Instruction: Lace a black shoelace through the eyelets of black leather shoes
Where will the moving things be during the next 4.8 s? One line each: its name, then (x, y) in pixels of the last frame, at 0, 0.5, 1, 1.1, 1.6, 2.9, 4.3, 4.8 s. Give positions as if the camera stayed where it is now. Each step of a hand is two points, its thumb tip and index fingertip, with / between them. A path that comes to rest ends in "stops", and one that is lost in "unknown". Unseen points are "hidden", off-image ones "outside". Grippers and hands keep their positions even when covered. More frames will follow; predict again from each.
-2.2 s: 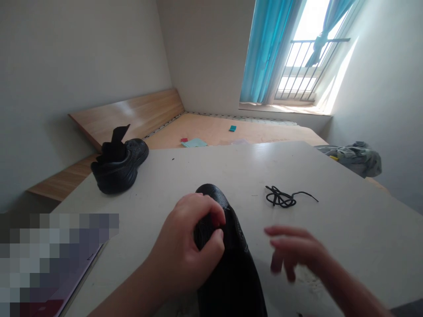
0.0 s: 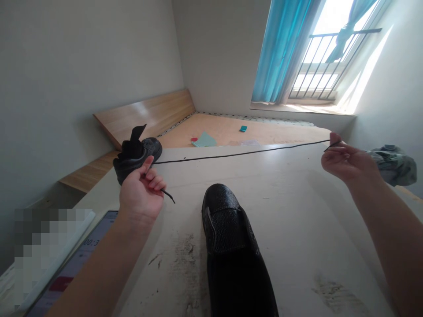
black shoelace: (241, 153) (251, 172) (226, 176) (223, 176) (220, 176) (216, 177) (209, 186) (192, 190)
black leather shoe: (235, 255) (235, 255) (238, 252) (237, 252) (238, 248) (227, 244) (231, 249) (232, 249)
left hand: (151, 168)/(154, 158) (190, 173)/(193, 153) (230, 225)/(242, 233) (233, 222)/(243, 229) (234, 225)/(247, 212) (218, 185)/(220, 195) (211, 187)/(208, 211) (201, 211)/(190, 229)
right hand: (332, 142)/(337, 140) (296, 142)/(298, 147) (247, 181)/(262, 193) (242, 189)/(250, 202) (249, 213)/(259, 223) (242, 188)/(244, 214) (214, 193)/(221, 205) (223, 212)/(215, 218)

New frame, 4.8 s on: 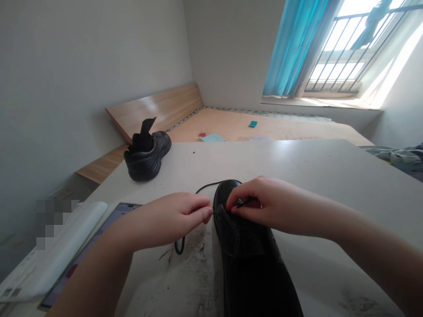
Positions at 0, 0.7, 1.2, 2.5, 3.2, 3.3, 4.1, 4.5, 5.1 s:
black shoelace: (206, 186) (211, 184) (225, 182) (226, 183) (226, 182) (226, 183) (234, 189) (232, 190) (247, 182)
left hand: (214, 209)/(202, 227) (219, 214)/(200, 226) (232, 191)/(230, 199) (239, 190)/(248, 196) (239, 195)/(235, 209) (237, 195)/(234, 210) (239, 196)/(230, 214) (236, 188)/(232, 204) (208, 193)/(215, 186)
right hand: (239, 212)/(229, 217) (228, 206)/(232, 209) (230, 192)/(239, 198) (230, 182)/(228, 189) (230, 190)/(222, 183) (229, 189)/(221, 184) (235, 191)/(220, 186) (228, 181)/(231, 187) (244, 152)/(252, 170)

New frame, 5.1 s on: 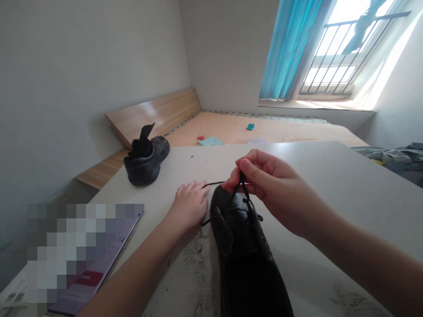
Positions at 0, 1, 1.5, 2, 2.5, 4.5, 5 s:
black shoelace: (238, 186) hidden hidden (260, 267) (264, 172) (237, 210) (239, 209)
left hand: (206, 197)/(213, 190) (222, 188)/(235, 185) (228, 209)/(242, 202) (241, 222)/(249, 216) (232, 204)/(233, 196) unknown

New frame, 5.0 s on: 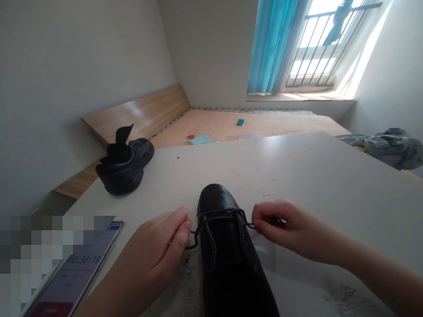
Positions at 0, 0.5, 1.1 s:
left hand: (190, 224)/(183, 247) (203, 225)/(192, 245) (222, 246)/(202, 247)
right hand: (252, 225)/(267, 237) (249, 223)/(252, 234) (254, 225)/(235, 229)

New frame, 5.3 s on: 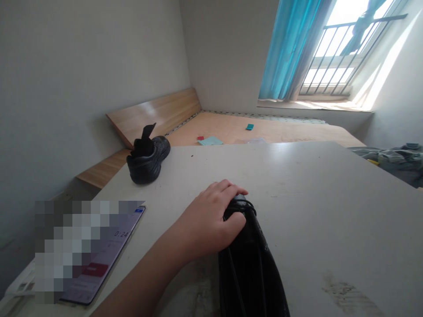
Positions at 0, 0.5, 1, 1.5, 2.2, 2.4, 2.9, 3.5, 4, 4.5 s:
black shoelace: hidden hidden (293, 209) (241, 181) (233, 210) (234, 211) (236, 208) (235, 208) (234, 210) (246, 216)
black leather shoe: (248, 252) (248, 254) (247, 261) (243, 251) (243, 251) (243, 251) (243, 251) (243, 251) (244, 251) (246, 254)
left hand: (236, 212)/(249, 201) (232, 197)/(243, 207) (240, 197)/(252, 224) (224, 169)/(227, 188) (182, 196)/(170, 228) (216, 225)/(210, 244) (213, 223)/(212, 234) (215, 225)/(208, 235) (215, 225)/(216, 230) (234, 244)/(222, 228)

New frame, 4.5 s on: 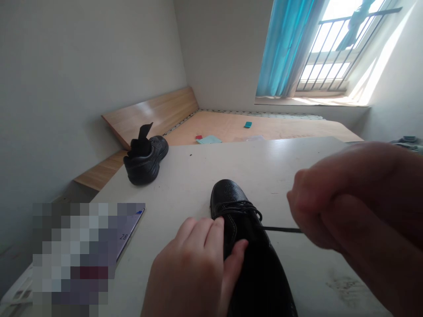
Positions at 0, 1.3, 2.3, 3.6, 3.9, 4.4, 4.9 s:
black shoelace: (248, 214) (265, 215) (248, 205) (244, 202) (251, 204) (237, 194) (236, 198)
left hand: (236, 242)/(223, 227) (235, 230)/(242, 226) (244, 194)/(239, 210) (227, 191)/(229, 191) (233, 189)/(234, 194) (238, 179)/(231, 203) (241, 184)/(255, 195)

